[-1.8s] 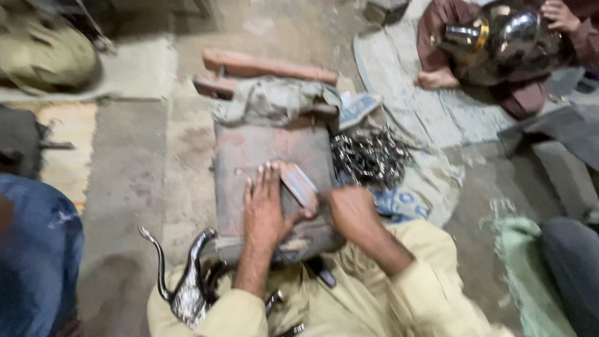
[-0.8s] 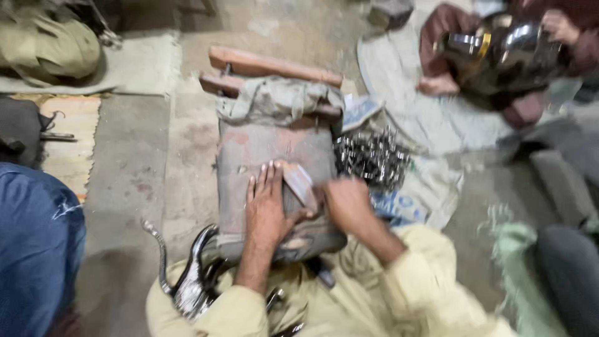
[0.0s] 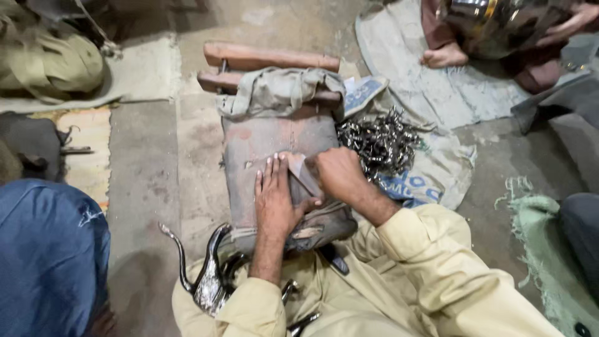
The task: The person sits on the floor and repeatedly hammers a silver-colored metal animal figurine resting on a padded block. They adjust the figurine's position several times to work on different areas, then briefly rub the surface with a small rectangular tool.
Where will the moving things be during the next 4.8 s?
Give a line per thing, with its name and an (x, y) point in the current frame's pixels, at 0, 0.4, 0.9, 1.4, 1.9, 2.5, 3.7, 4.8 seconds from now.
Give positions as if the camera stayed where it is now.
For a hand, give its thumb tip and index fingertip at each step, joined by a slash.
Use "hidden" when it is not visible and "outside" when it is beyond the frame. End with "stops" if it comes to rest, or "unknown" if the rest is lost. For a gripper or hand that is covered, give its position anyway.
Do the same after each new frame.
small thin metal chisel: (310, 161) (337, 190) (334, 191) (329, 191) (323, 182) (320, 178) (316, 174) (313, 169)
right hand: (324, 178)/(316, 172) (342, 193)/(340, 183) (337, 196)/(332, 185) (337, 196)/(332, 187) (333, 190)/(328, 184) (330, 189)/(326, 185) (329, 188)/(325, 183) (326, 184)/(320, 176)

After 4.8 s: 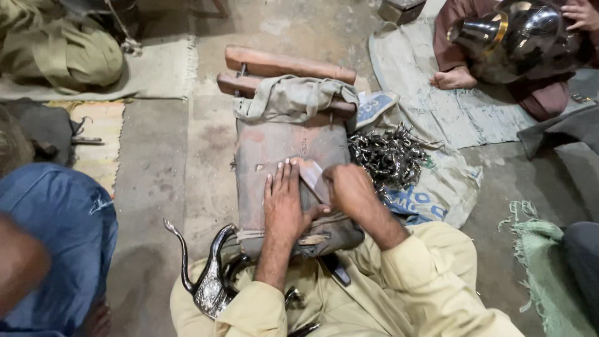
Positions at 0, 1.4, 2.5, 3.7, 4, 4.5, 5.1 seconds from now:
small thin metal chisel: (325, 177) (327, 180) (325, 180) (344, 196) (345, 196) (344, 196) (335, 182)
right hand: (337, 193)/(331, 185) (338, 200)/(334, 196) (337, 198)/(331, 192) (354, 200)/(347, 192) (354, 198)/(346, 191) (354, 194)/(344, 189) (348, 193)/(339, 186)

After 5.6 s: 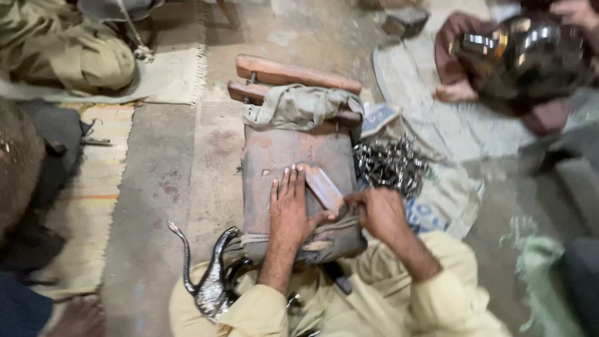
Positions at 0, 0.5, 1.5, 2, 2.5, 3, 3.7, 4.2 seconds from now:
small thin metal chisel: (345, 201) (336, 191) (345, 194) (336, 191) (330, 182) (346, 200) (337, 179) (345, 192)
right hand: (349, 197)/(338, 191) (346, 191)/(334, 185) (347, 190)/(335, 185) (342, 194)/(336, 189) (345, 196)/(335, 191) (348, 199)/(338, 192) (338, 183)/(332, 178) (349, 187)/(339, 180)

